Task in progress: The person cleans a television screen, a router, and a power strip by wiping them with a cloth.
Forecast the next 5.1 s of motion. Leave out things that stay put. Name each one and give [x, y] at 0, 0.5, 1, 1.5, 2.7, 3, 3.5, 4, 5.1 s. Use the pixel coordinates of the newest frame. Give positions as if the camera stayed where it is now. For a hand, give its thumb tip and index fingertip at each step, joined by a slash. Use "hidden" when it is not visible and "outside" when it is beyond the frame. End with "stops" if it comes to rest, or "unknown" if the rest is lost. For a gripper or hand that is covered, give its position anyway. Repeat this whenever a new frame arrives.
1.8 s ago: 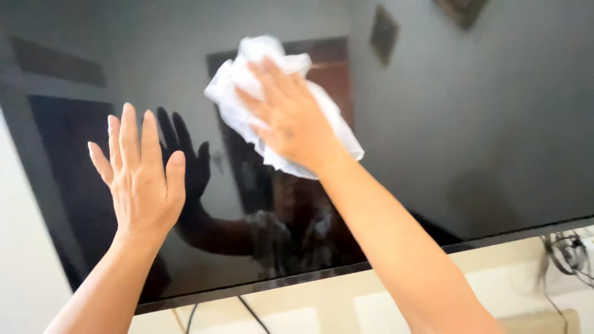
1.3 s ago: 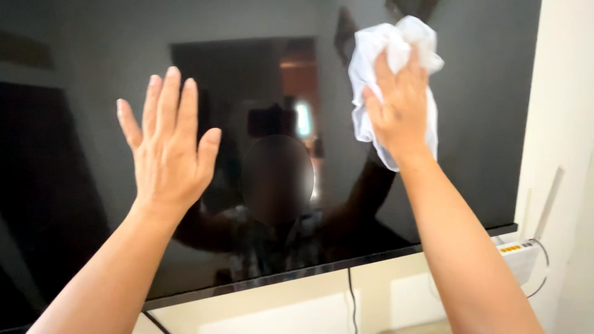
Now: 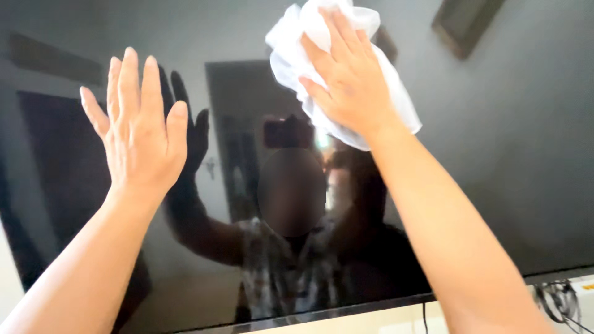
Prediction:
white cloth: [339, 74] [402, 49] [275, 53] [226, 106] [389, 171] [249, 214] [234, 236] [365, 219] [274, 215]
left hand: [181, 108]/[150, 64] [191, 98]/[163, 50] [157, 110]/[126, 65] [161, 151]/[130, 109] [144, 263]/[119, 214] [100, 322]/[77, 266] [240, 285]/[224, 230] [399, 230]/[391, 188] [317, 229]/[302, 189]
right hand: [311, 74]/[315, 33] [365, 23]/outside [236, 39]/outside [198, 136]/[179, 90] [349, 166]/[384, 130] [223, 223]/[232, 176] [240, 271]/[217, 213] [535, 219]/[558, 164] [588, 178]/outside

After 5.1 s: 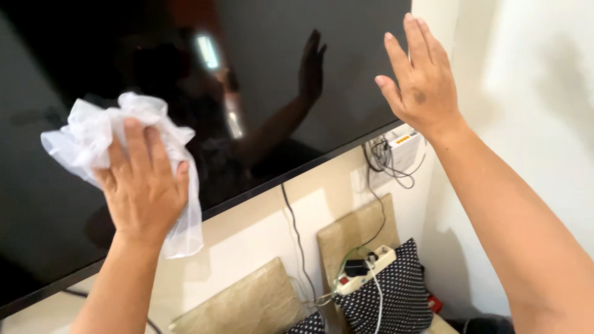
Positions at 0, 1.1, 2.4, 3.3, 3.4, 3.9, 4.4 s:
white cloth: [130, 162] [203, 137] [330, 129] [178, 137] [135, 156] [134, 171] [345, 85]
left hand: [185, 165]/[155, 128] [246, 143]/[242, 110] [347, 142]/[359, 115] [223, 145]/[219, 108] [186, 162]/[179, 125] [184, 170]/[175, 135] [365, 95]/[376, 64]
right hand: [380, 78]/[392, 41] [422, 72]/[437, 38] [456, 81]/[471, 45] [403, 64]/[420, 26] [381, 68]/[396, 29] [396, 61]/[409, 20] [460, 31]/outside

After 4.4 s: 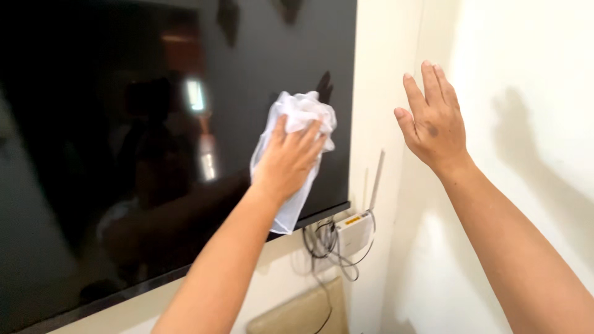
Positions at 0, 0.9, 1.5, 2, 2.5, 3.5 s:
white cloth: [293, 150] [119, 137] outside [191, 136] [295, 102] outside
left hand: [314, 162]/[324, 133] [170, 141]/[162, 99] outside [228, 145]/[224, 106] [321, 109]/[326, 79] outside
right hand: [399, 110]/[406, 78] [355, 77]/[368, 47] [278, 90]/[286, 56] [389, 87]/[398, 56] [428, 79]/[439, 52] [273, 65]/[279, 21]

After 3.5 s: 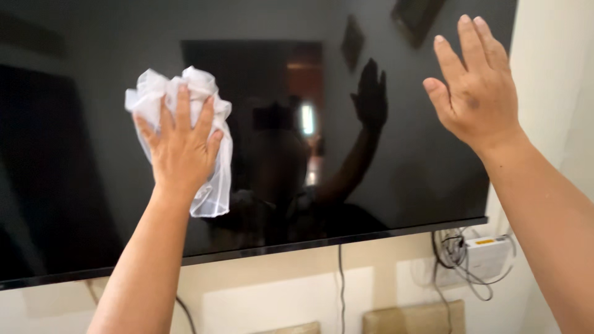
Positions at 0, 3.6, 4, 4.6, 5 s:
white cloth: [183, 133] [435, 33] [296, 42] [164, 118] [261, 117]
left hand: [221, 133]/[213, 100] [470, 14]/outside [318, 22]/outside [206, 119]/[192, 86] [298, 118]/[289, 83]
right hand: [430, 81]/[443, 45] outside/[588, 5] [508, 4]/outside [368, 92]/[372, 67] [439, 98]/[446, 72]

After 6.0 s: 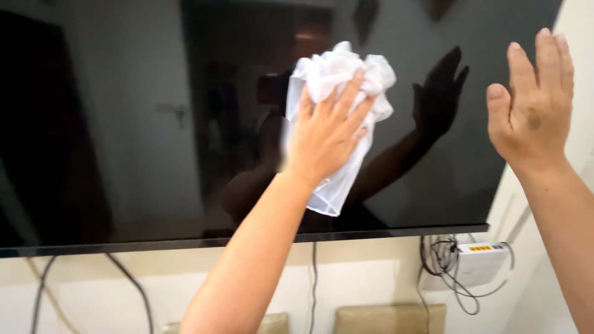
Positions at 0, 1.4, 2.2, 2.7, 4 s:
white cloth: [336, 119] [312, 140] [289, 146] [118, 168] [407, 156]
left hand: [363, 132]/[372, 96] [345, 150]/[348, 111] [317, 161]/[323, 124] [164, 172]/[148, 133] [418, 175]/[436, 140]
right hand: [494, 84]/[515, 54] [486, 107]/[504, 74] [441, 113]/[460, 75] [295, 125]/[303, 76] [500, 147]/[513, 112]

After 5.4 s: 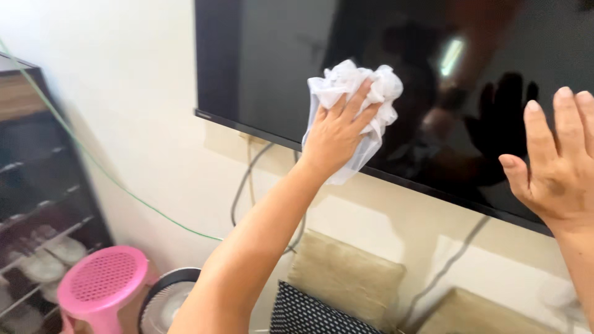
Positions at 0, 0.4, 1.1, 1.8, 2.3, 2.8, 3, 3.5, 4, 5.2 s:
white cloth: [351, 116] [489, 145] [482, 156] [294, 67] [376, 125] [569, 201] [560, 196] [423, 81] [278, 75] [547, 177]
left hand: [364, 125]/[380, 102] [498, 163]/[537, 135] [453, 160]/[491, 123] [236, 103]/[235, 80] [278, 124]/[278, 100] [369, 170]/[372, 147] [347, 169]/[349, 138] [237, 128]/[231, 101] [207, 119]/[203, 99] [299, 148]/[297, 125]
right hand: [502, 153]/[534, 107] outside [463, 160]/[506, 131] [266, 67]/[280, 26] [353, 134]/[369, 101] [526, 194]/[581, 182] [518, 184]/outside [382, 66]/[436, 24] [261, 66]/[259, 30] [527, 163]/[574, 138]

